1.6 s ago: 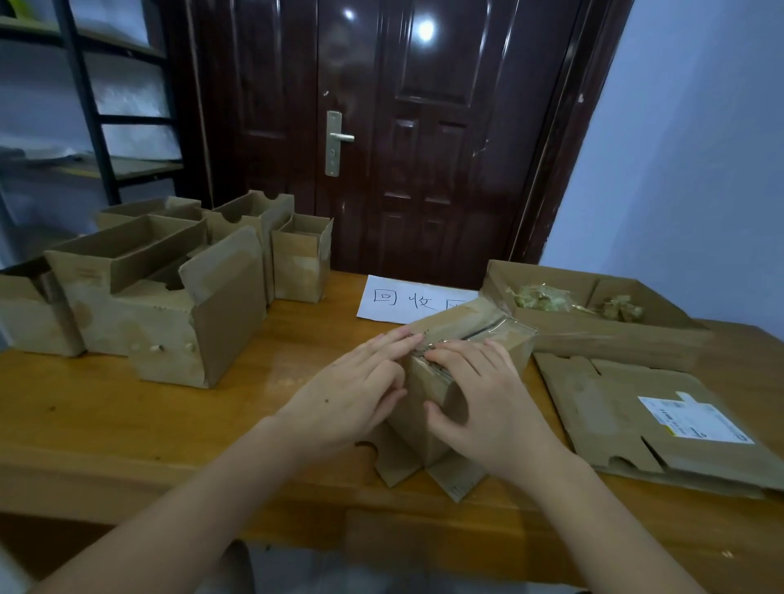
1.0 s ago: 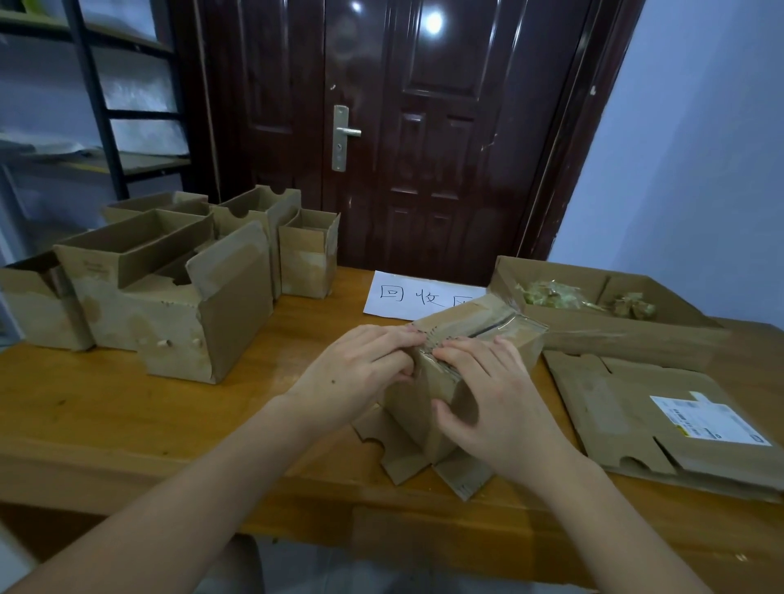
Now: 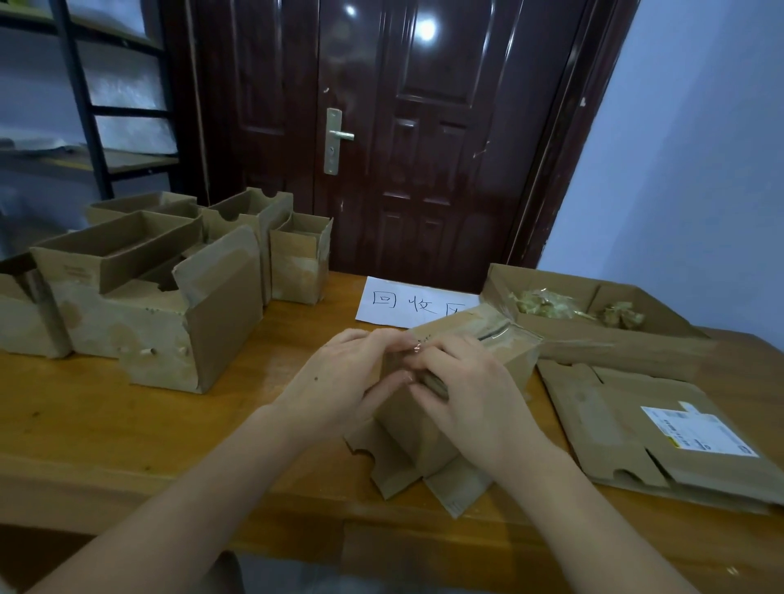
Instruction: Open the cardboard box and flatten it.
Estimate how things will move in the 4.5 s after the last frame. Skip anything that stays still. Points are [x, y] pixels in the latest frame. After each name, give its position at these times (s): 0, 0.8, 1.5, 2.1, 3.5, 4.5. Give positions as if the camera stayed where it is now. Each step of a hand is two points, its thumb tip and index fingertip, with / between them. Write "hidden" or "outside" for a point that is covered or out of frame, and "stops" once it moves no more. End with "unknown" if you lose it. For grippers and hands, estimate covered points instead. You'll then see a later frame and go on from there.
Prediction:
cardboard box with torn surface and yellow sticker: [441, 398] [450, 405] [460, 416] [459, 410] [465, 398] [453, 399]
strip of clear packing tape: [456, 338] [429, 351] [440, 338] [439, 341] [479, 335] [502, 331]
left hand: [413, 370]/[416, 340] [455, 409]/[422, 345] [448, 394]/[437, 372] [441, 392]/[429, 374] [460, 382]/[448, 364] [494, 386]/[467, 334]
right hand: [411, 381]/[408, 366] [434, 342]/[434, 342] [454, 320]/[436, 321] [429, 352]/[440, 327] [453, 342]/[460, 320] [480, 331]/[487, 317]

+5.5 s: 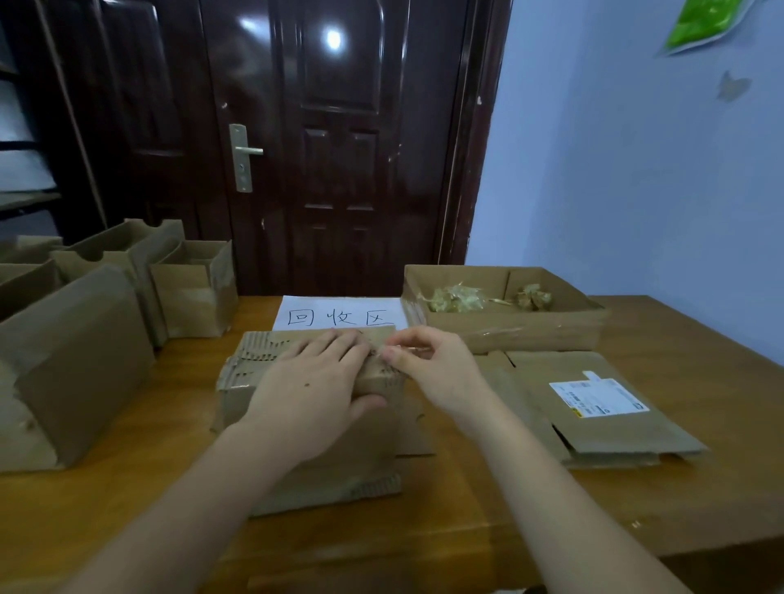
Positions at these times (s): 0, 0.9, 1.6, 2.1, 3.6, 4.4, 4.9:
cardboard box with torn surface and yellow sticker: [316, 416] [313, 410] [313, 411] [314, 414] [320, 407] stops
strip of clear packing tape: [398, 353] [449, 296] [440, 298] hidden hidden hidden hidden
left hand: [389, 395]/[372, 340] [388, 393]/[372, 332] [389, 392]/[365, 340] [333, 388]/[310, 335] [305, 374]/[309, 336] [322, 383]/[305, 316] [313, 372]/[305, 370]
right hand: [386, 349]/[387, 345] [459, 293]/[455, 293] [452, 286]/[442, 296] [347, 379]/[353, 329] [370, 419]/[347, 386] [318, 358]/[346, 299] [316, 369]/[340, 313]

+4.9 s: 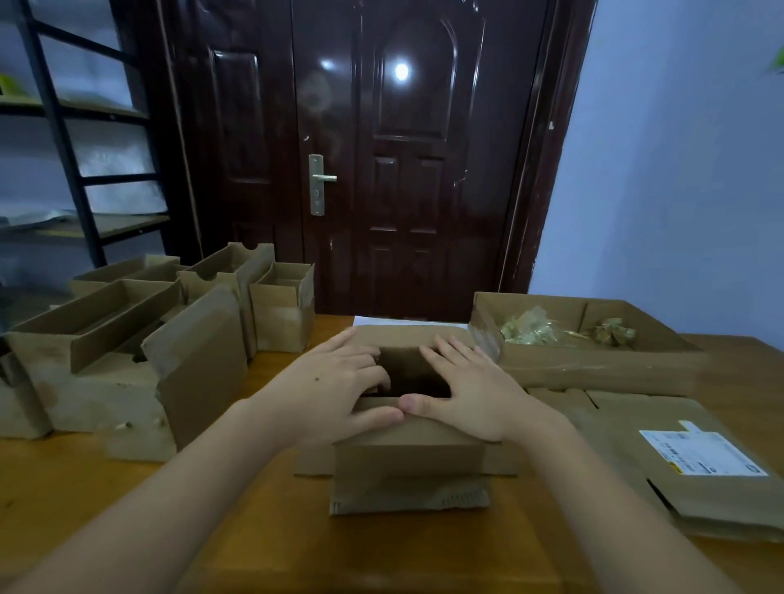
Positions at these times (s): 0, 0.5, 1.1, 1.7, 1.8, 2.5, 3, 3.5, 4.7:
cardboard box with torn surface and yellow sticker: [408, 429] [408, 420] [407, 420] [407, 420] [406, 419] [411, 422] [415, 423] [431, 459] [427, 419]
left hand: [405, 400]/[390, 395] [319, 370]/[332, 356] [392, 368]/[367, 332] [384, 369]/[360, 332] [385, 369]/[360, 332] [384, 368]/[362, 331] [390, 398]/[371, 343] [476, 453]/[484, 388] [377, 372]/[346, 370]
right hand: [404, 396]/[420, 341] [404, 397]/[418, 341] [404, 393]/[409, 366] [415, 397]/[455, 404] [427, 387]/[455, 386] [478, 419]/[489, 361] [490, 390]/[518, 360] [448, 357]/[479, 328] [493, 379]/[499, 341]

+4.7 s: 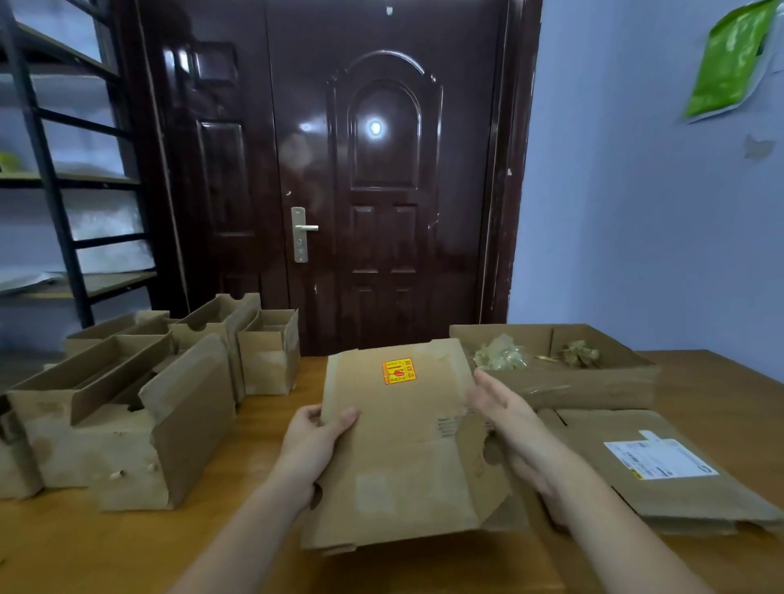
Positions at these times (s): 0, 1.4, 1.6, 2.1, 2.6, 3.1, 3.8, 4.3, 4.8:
cardboard box with torn surface and yellow sticker: [404, 443] [383, 471] [383, 465] [426, 404] [505, 435] [625, 431] [622, 450] [611, 450] [614, 445]
left hand: [356, 404]/[329, 405] [365, 424]/[362, 383] [374, 424]/[371, 370] [347, 413]/[339, 394] [392, 367]/[377, 355] [530, 428]/[503, 388] [569, 461]/[533, 426] [604, 488]/[550, 435] [566, 477]/[556, 448]
right hand: [455, 399]/[465, 367] [458, 409]/[462, 412] [467, 400]/[470, 398] [519, 368]/[527, 370] [586, 421]/[590, 397] [663, 435]/[664, 396] [684, 464]/[676, 451] [643, 460]/[682, 450] [614, 443]/[623, 398]

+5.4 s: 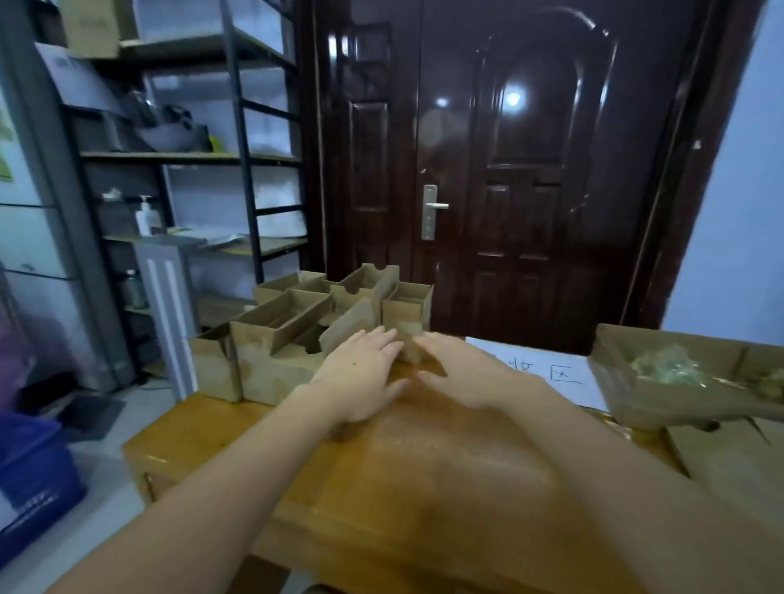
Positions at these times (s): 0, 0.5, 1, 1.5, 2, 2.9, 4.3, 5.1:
small cardboard box with yellow fragile sticker: [321, 355] [324, 381] [354, 376] [405, 382] [527, 418] [518, 431] [523, 440] [517, 429]
left hand: [413, 374]/[408, 335] [326, 366]/[314, 321] [361, 378]/[361, 344] [423, 380]/[429, 370] [541, 416]/[544, 406] [550, 449]/[561, 423] [542, 427]/[528, 376] [513, 428]/[517, 406]
right hand: [414, 371]/[415, 331] [323, 364]/[318, 343] [362, 385]/[363, 361] [430, 404]/[430, 366] [569, 424]/[548, 391] [601, 432]/[580, 411] [568, 421]/[577, 371] [572, 472]/[562, 440]

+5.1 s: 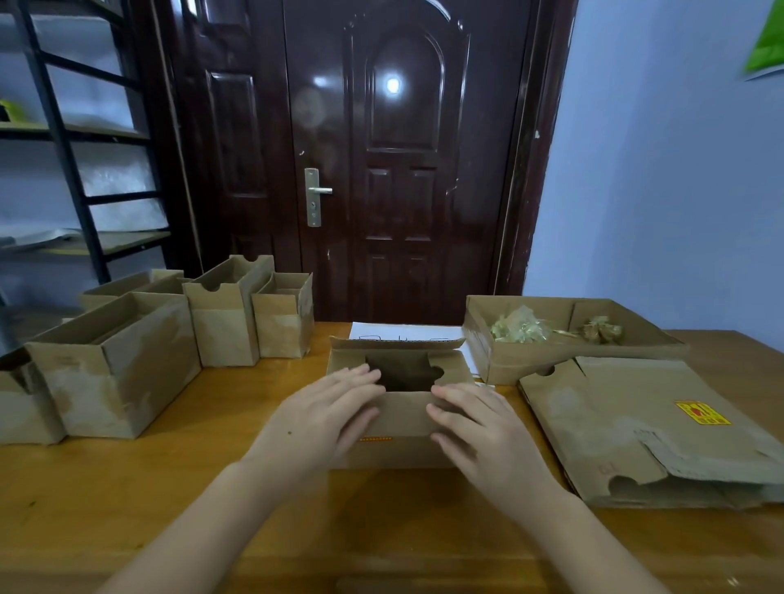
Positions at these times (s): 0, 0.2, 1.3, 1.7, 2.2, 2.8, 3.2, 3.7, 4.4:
small cardboard box with yellow fragile sticker: [398, 407] [399, 406] [414, 427] [411, 423] [413, 423] [414, 424] [416, 422] [412, 405] [418, 354]
left hand: [379, 410]/[385, 387] [385, 378]/[375, 327] [414, 411]/[399, 405] [345, 380]/[338, 382] [401, 397]/[387, 353] [405, 400]/[381, 358] [404, 397]/[382, 354] [284, 384]/[279, 363] [359, 427]/[333, 358]
right hand: [439, 440]/[429, 411] [438, 441]/[430, 415] [419, 428]/[430, 355] [420, 429]/[430, 356] [419, 426]/[414, 376] [448, 417]/[456, 389] [487, 453]/[493, 385] [467, 448]/[543, 373] [464, 428]/[497, 347]

